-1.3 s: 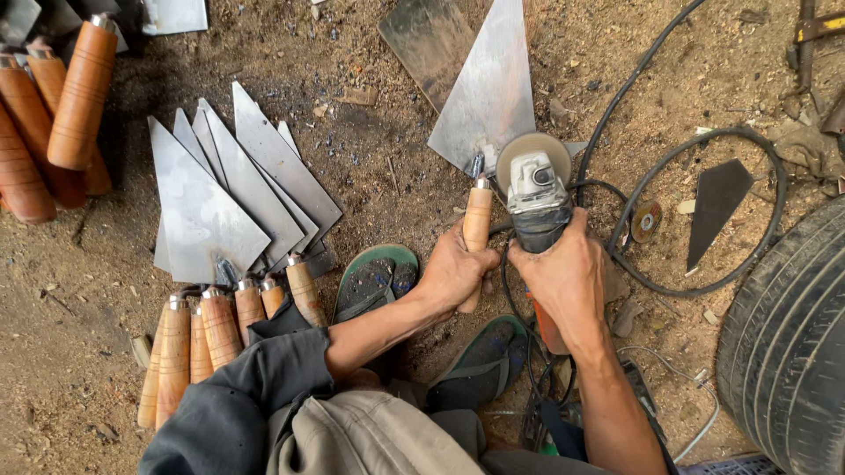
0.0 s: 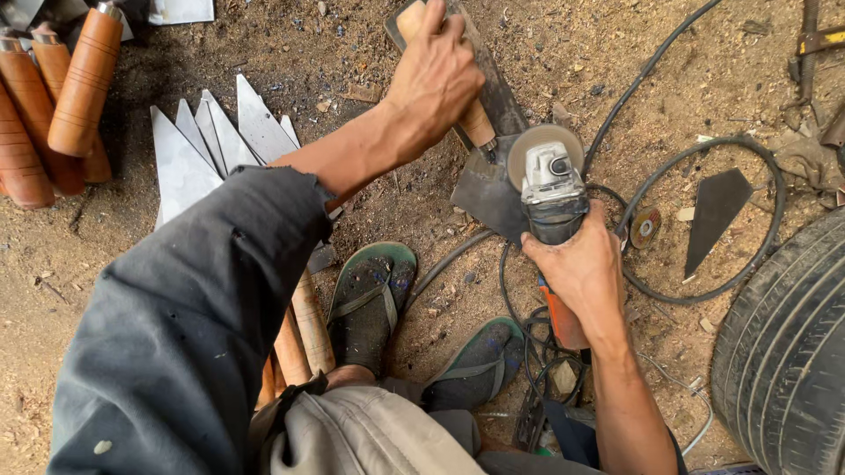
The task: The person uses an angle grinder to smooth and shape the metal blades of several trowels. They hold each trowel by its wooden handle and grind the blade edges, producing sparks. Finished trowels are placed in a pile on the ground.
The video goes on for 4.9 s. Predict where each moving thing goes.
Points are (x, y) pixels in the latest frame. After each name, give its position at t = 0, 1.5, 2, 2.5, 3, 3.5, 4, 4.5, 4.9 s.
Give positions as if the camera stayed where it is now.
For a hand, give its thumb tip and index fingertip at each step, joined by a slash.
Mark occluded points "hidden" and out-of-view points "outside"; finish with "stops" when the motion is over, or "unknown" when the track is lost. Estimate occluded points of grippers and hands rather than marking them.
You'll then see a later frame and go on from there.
angle grinder: (554, 214) (537, 189) (536, 189) (538, 195) (539, 202) (543, 204) (547, 206) (548, 198) (530, 204)
trowel with pale wooden handle: (488, 149) (487, 154) (487, 154) (488, 152) (489, 149) (487, 146) (492, 147) (490, 146) (470, 161)
left hand: (442, 86)/(438, 82) (460, 84)/(455, 76) (460, 84)/(452, 77) (460, 83)/(450, 77) (455, 81)/(447, 73) (450, 82)/(441, 74) (447, 89)/(437, 85) (442, 94)/(435, 88) (416, 117)/(412, 109)
right hand: (526, 240)/(570, 214) (514, 213)/(563, 180) (512, 211)/(560, 177) (514, 217)/(559, 187) (512, 222)/(556, 194) (514, 223)/(560, 199) (517, 223)/(562, 199) (517, 220)/(562, 195) (501, 223)/(536, 196)

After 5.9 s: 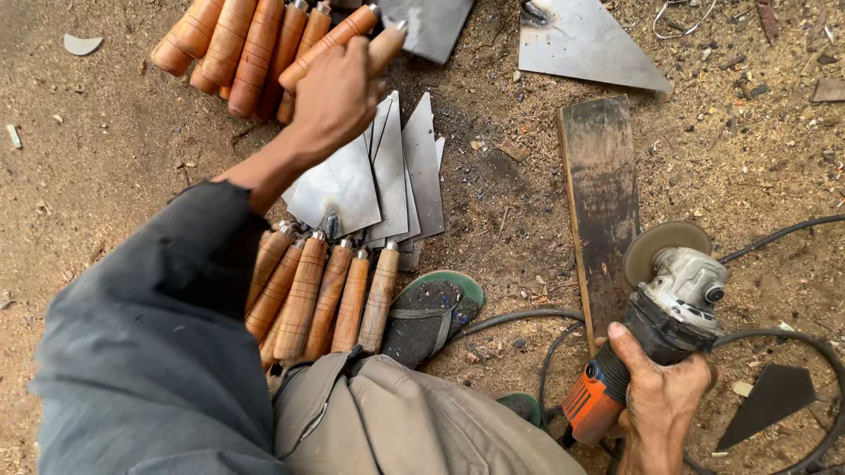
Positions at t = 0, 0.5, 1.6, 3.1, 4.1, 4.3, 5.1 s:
angle grinder: (660, 327) (655, 321) (689, 341) (642, 324) (665, 301) (672, 294) (670, 305)
trowel with pale wooden handle: (400, 29) (383, 23) outside stops
trowel with ringed wooden handle: (329, 220) (329, 220) (639, 233) (641, 241) stops
left hand: (385, 81)/(363, 62) (362, 98)/(366, 55) (586, 299)/(588, 267) (593, 330)/(593, 316) (586, 324)/(590, 309) (588, 323)/(587, 308) (594, 326)/(590, 315)
right hand: (619, 331)/(635, 321) (615, 330)/(627, 320) (645, 334)/(675, 325) (610, 330)/(668, 337) (634, 310)/(693, 311) (643, 304)/(703, 300) (638, 309)/(688, 310)

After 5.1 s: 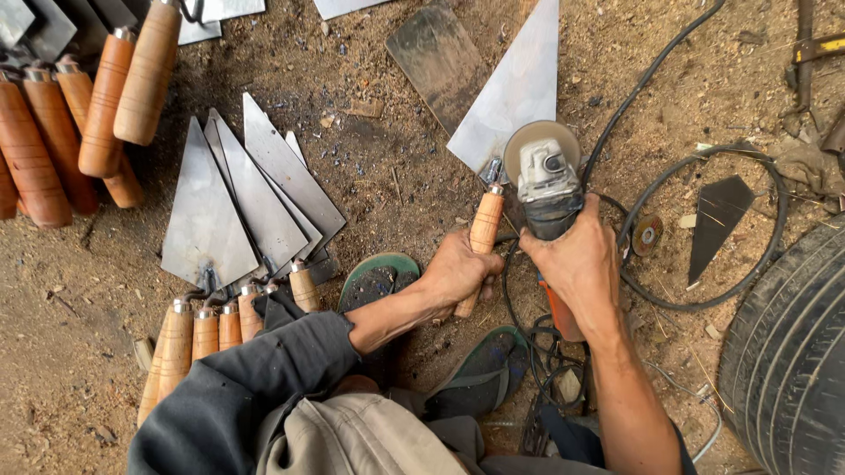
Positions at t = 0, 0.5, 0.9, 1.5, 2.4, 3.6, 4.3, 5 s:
angle grinder: (551, 211) (549, 214) (542, 225) (544, 224) (556, 219) (550, 196) (546, 181) (541, 168)
trowel with ringed wooden handle: (495, 164) (492, 160) (492, 163) (493, 160) (497, 153) (490, 136) stops
left hand: (502, 265)/(495, 255) (502, 261)/(494, 252) (502, 261)/(496, 250) (502, 260)/(494, 246) (501, 255)/(492, 240) (464, 62)/(441, 62) (466, 66)/(447, 64) (470, 69)/(446, 60)
right hand: (525, 232)/(569, 205) (522, 239)/(568, 215) (521, 243)/(567, 220) (521, 246)/(570, 222) (533, 248)/(573, 221) (527, 221)/(579, 185) (525, 208)/(577, 166) (521, 198)/(561, 162)

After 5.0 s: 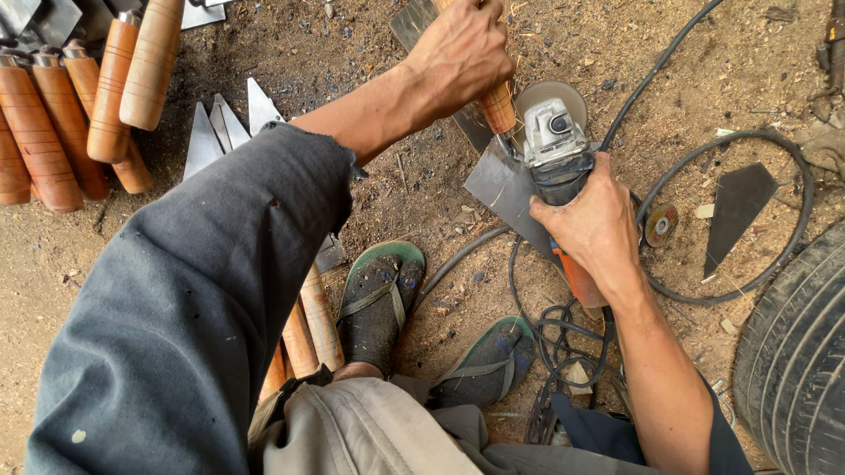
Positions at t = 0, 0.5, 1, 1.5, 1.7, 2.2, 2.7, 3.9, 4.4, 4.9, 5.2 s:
angle grinder: (560, 174) (558, 176) (555, 172) (564, 191) (563, 199) (567, 202) (588, 226) (575, 237) (556, 231) (547, 235) (545, 231)
trowel with ringed wooden handle: (508, 139) (507, 141) (503, 140) (505, 141) (506, 142) (509, 139) (493, 160) (189, 34) (209, 29) stops
trowel with ringed wooden handle: (202, 148) (202, 148) (202, 148) (202, 148) (202, 148) (202, 148) (202, 148) (202, 148) (202, 148) (164, 318) (170, 321)
left hand: (489, 70)/(465, 61) (485, 72)/(463, 63) (482, 74)/(464, 62) (483, 72)/(460, 66) (483, 65)/(460, 66) (476, 69)/(457, 69) (421, 140)/(427, 130) (188, 96)/(152, 54) (219, 307)/(191, 289) (171, 326)/(163, 330) (203, 343)/(193, 338)
right hand: (538, 204)/(580, 168) (535, 201)/(580, 169) (531, 199)/(576, 165) (537, 212)/(587, 182) (536, 217)/(586, 187) (540, 221)/(588, 192) (547, 237)/(567, 219) (542, 250)/(555, 231) (529, 254)/(539, 235) (520, 257)/(528, 233) (518, 255)/(526, 235)

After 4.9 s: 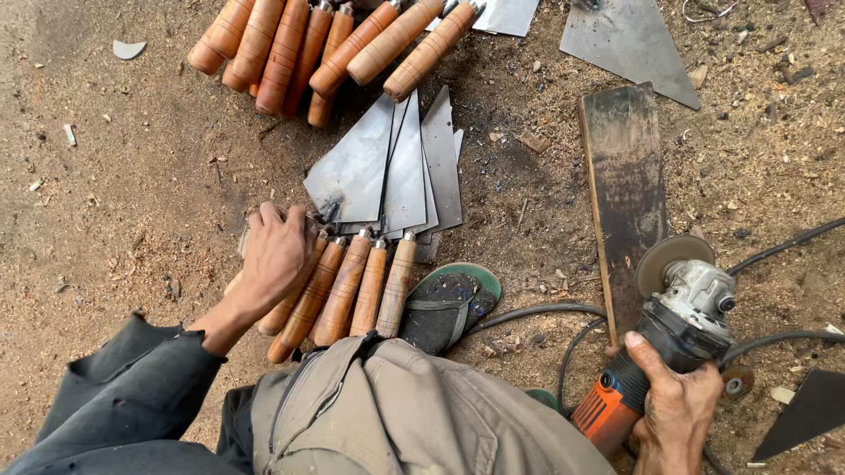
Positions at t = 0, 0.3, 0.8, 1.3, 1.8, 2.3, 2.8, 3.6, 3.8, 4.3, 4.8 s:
angle grinder: (671, 338) (672, 333) (696, 340) (676, 347) (660, 332) (657, 333) (674, 315) (701, 298) (697, 300) (690, 306) (681, 319)
trowel with ringed wooden handle: (326, 211) (333, 216) (559, 209) (652, 248) stops
left hand: (314, 221)/(301, 220) (325, 249)/(317, 240) (509, 299)/(510, 259) (590, 347)/(590, 329) (596, 350)/(597, 332) (599, 350)/(599, 329) (594, 348)/(597, 328) (590, 347)/(594, 324) (593, 346)/(594, 325) stops
right hand: (634, 342)/(649, 326) (635, 339)/(648, 327) (648, 342)/(664, 335) (641, 346)/(690, 351) (627, 336)/(685, 344) (625, 337)/(687, 342) (638, 321)/(707, 326) (663, 306)/(724, 300) (659, 307)/(716, 305) (652, 315)/(706, 313) (648, 326)/(702, 326)

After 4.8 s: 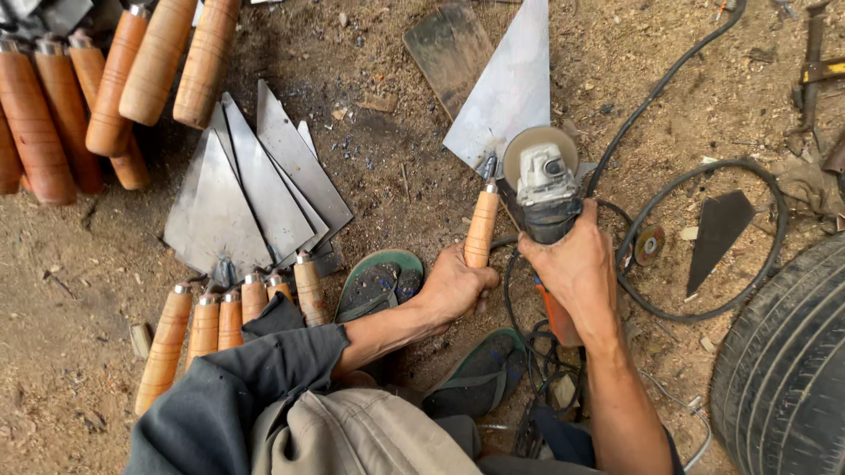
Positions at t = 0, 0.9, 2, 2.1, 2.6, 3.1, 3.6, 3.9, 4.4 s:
angle grinder: (548, 215) (543, 237) (561, 204) (560, 203) (556, 190) (551, 185) (545, 171) (541, 169) (545, 179)
trowel with ringed wooden handle: (491, 162) (494, 164) (504, 132) (504, 132) (501, 133) stops
left hand: (498, 275)/(490, 257) (500, 278)/(491, 261) (478, 40)/(460, 51) (475, 39)/(458, 50) (478, 46)/(468, 46) (479, 46)/(468, 45) (477, 46)/(469, 42) (477, 46)/(468, 41) (471, 49)/(461, 45)
right hand: (524, 237)/(568, 212) (519, 258)/(563, 232) (533, 227)/(583, 197) (531, 227)/(581, 196) (531, 216)/(578, 185) (527, 210)/(575, 176) (521, 198)/(570, 164) (519, 194)/(568, 160) (521, 201)/(566, 166)

